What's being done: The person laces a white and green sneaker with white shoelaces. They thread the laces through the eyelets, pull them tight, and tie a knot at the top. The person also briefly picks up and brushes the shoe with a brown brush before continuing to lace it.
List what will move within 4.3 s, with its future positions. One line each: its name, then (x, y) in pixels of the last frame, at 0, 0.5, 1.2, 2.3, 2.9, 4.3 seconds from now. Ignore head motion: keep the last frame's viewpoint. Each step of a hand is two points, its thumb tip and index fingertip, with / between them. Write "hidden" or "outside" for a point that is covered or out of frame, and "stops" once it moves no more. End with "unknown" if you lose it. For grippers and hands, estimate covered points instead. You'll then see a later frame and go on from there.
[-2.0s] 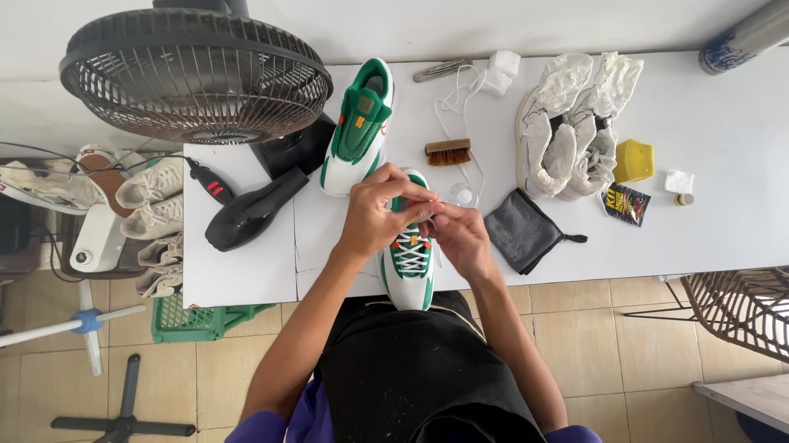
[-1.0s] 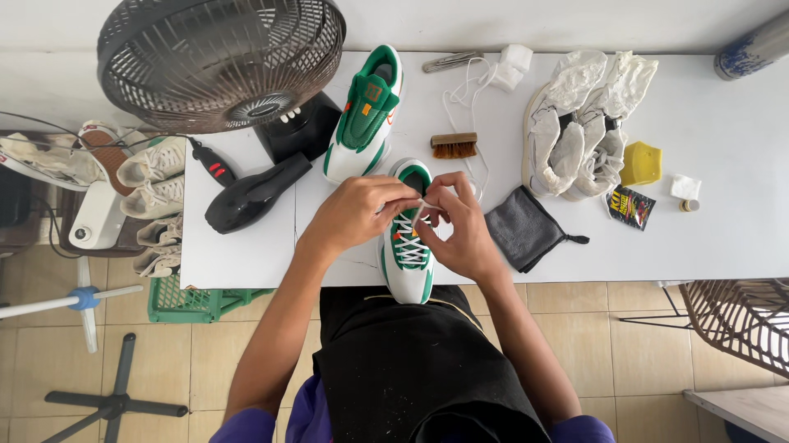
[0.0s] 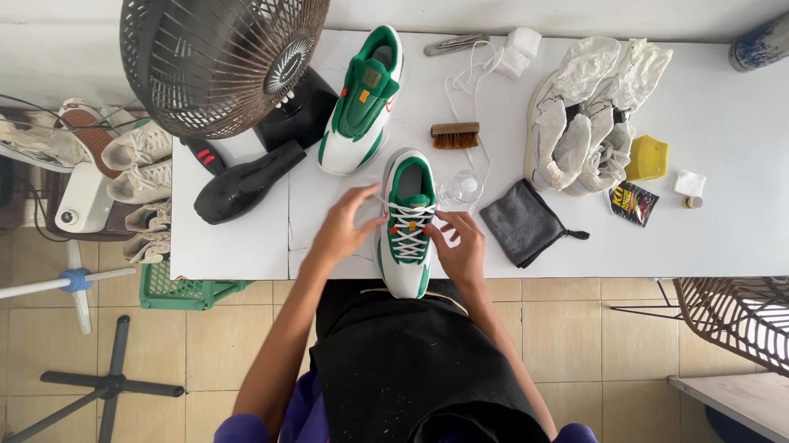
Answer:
left hand: (385, 227)/(382, 191) (380, 215)/(380, 216) (401, 214)/(407, 210) (416, 225)/(427, 201) (412, 216)/(415, 219) (413, 210)/(414, 204)
right hand: (427, 231)/(437, 220) (443, 228)/(442, 226) (426, 219)/(423, 226) (416, 213)/(419, 206) (424, 203)/(426, 196) (423, 213)/(420, 216)

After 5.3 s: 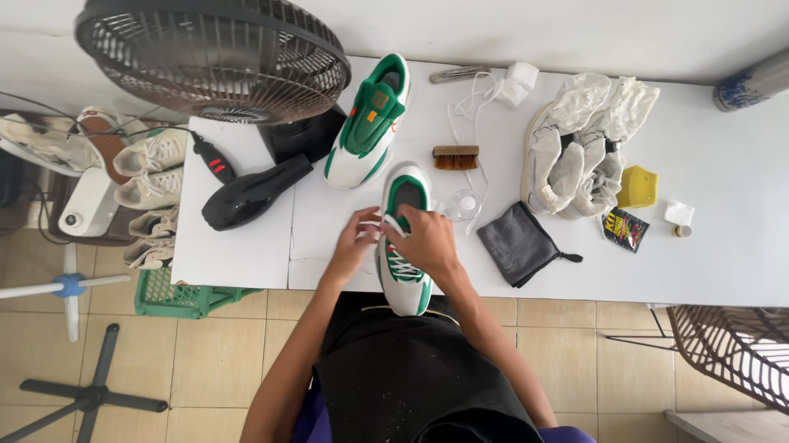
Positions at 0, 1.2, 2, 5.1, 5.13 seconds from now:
white and green sneaker: (406, 240) (542, 236) (536, 246) stops
white and green sneaker: (369, 122) (369, 122) (367, 139) (537, 247) (530, 235)
white shoelace: (396, 249) hidden (550, 256) stops
left hand: (386, 229)/(383, 209) (521, 265)/(503, 257) (375, 210)/(340, 163) (415, 292)/(436, 216) (413, 281)/(434, 214)
right hand: (389, 235)/(404, 232) (529, 254)/(548, 241) (353, 121)/(368, 95) (458, 87)/(414, 53) (449, 167)/(422, 132)

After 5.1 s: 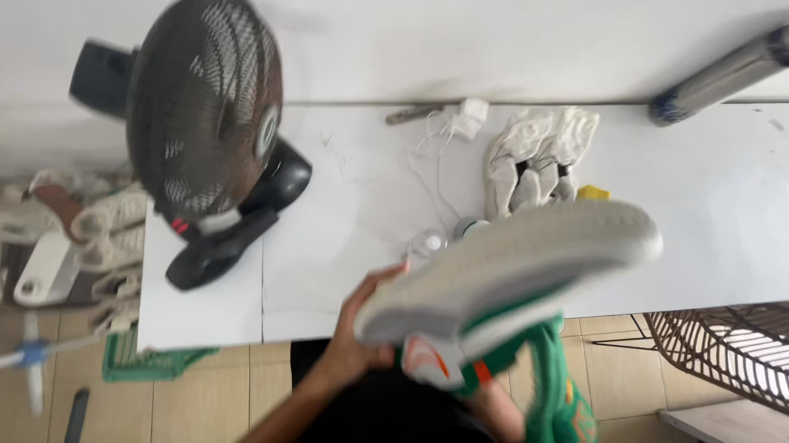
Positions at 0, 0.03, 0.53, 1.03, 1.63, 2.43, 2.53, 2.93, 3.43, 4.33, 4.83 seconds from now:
white and green sneaker: (505, 293) (498, 282) (478, 292) (473, 311) (412, 234) (375, 252) (371, 252) (339, 297) (353, 285) (358, 270) (360, 268)
brown wooden brush: hidden hidden hidden hidden (415, 297) (434, 173) stops
left hand: (388, 364)/(405, 274) (386, 353)/(404, 271) (371, 329)/(391, 249) (367, 314)/(395, 256) (297, 269)/(339, 224) (317, 285)/(356, 268) (346, 312)/(358, 275) (349, 379)/(350, 302) (359, 299)/(357, 292) (362, 258)/(365, 237) (345, 277)/(358, 239)
right hand: (399, 198)/(360, 151) (405, 250)/(379, 209) (431, 351)/(441, 301) (409, 280)/(416, 273) (441, 327)/(420, 294) (423, 234)/(415, 224) (383, 311)/(398, 229) (377, 298)/(356, 301) (378, 282)/(362, 241) (372, 305)/(375, 291) (432, 201)/(440, 200)

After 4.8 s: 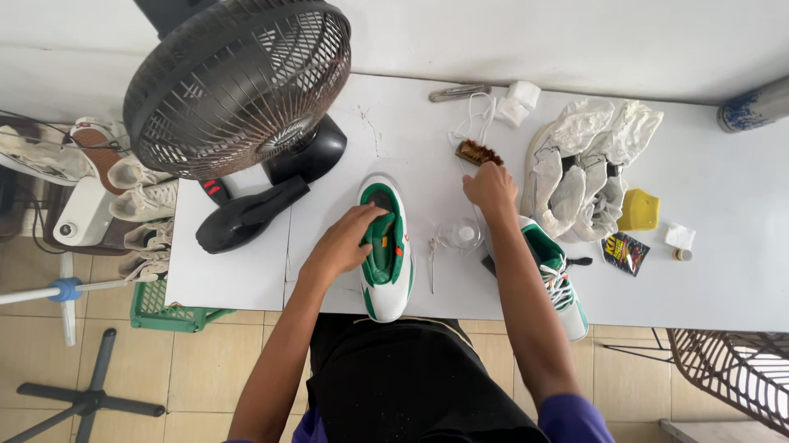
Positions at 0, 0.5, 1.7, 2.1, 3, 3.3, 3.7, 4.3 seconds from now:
white shoelace: (475, 126) (470, 135) (373, 310) (355, 263) (384, 282) (388, 283) (392, 285) (380, 298)
left hand: (370, 257)/(386, 219) (400, 244)/(391, 210) (362, 330)/(353, 309) (371, 275)/(367, 293) (392, 284)/(379, 292) (403, 303)/(408, 289) (404, 292)/(397, 289) (396, 280)/(394, 275)
right hand: (466, 187)/(474, 187) (459, 189)/(476, 189) (416, 331)/(425, 332) (392, 283)/(385, 278) (420, 286)/(420, 300) (409, 288)/(411, 297) (412, 283)/(405, 278) (405, 285)/(406, 286)

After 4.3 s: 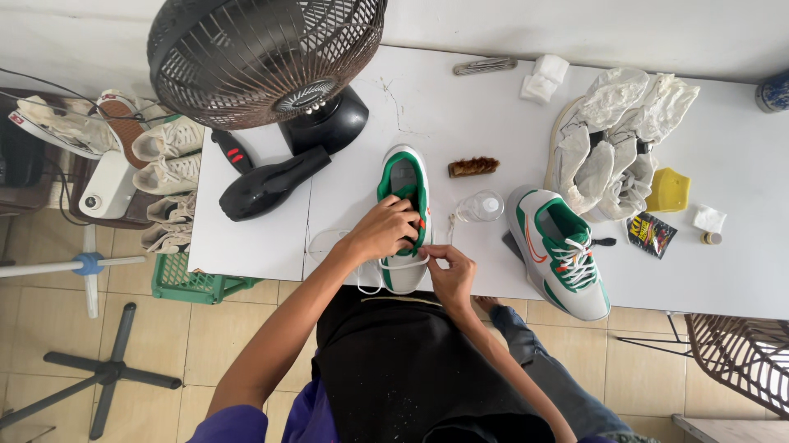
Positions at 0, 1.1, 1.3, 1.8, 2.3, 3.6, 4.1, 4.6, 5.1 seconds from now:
white shoelace: (401, 265) (394, 255) (394, 253) (407, 249) (400, 257) (390, 219) (390, 212) (382, 248) (389, 272)
left hand: (414, 253)/(413, 248) (403, 238)/(416, 238) (410, 222)/(414, 229) (416, 231)/(445, 221) (420, 271)/(405, 260) (412, 275)/(408, 262) (414, 271)/(410, 259) (404, 284)/(393, 283) (394, 289)/(382, 301)
right hand: (424, 258)/(425, 258) (408, 270)/(413, 240) (407, 269)/(419, 228) (418, 259)/(418, 253) (426, 238)/(424, 223) (422, 250)/(411, 234) (414, 215)/(413, 216) (410, 260)/(415, 274) (416, 266)/(409, 247)

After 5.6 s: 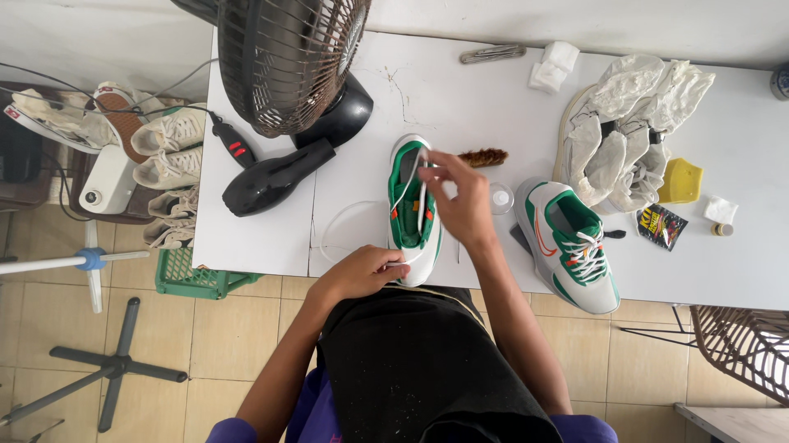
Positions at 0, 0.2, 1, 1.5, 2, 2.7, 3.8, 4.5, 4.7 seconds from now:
white shoelace: (414, 197) (408, 195) (418, 206) (414, 212) (414, 207) (412, 213) (405, 205) (409, 205) (412, 236)
left hand: (410, 276)/(394, 288) (406, 270)/(396, 284) (409, 263)/(401, 272) (403, 257)/(393, 266) (402, 263)/(407, 249) (385, 282)/(400, 229) (404, 267)/(401, 278) (402, 260)/(396, 272) (398, 254)/(393, 263)
right hand: (421, 182)/(424, 165) (401, 255)/(397, 240) (444, 250)/(443, 242) (450, 261)/(449, 255) (427, 252)/(427, 257) (436, 260)/(439, 265) (411, 210)/(401, 189) (401, 262)/(404, 255) (437, 259)/(439, 252)

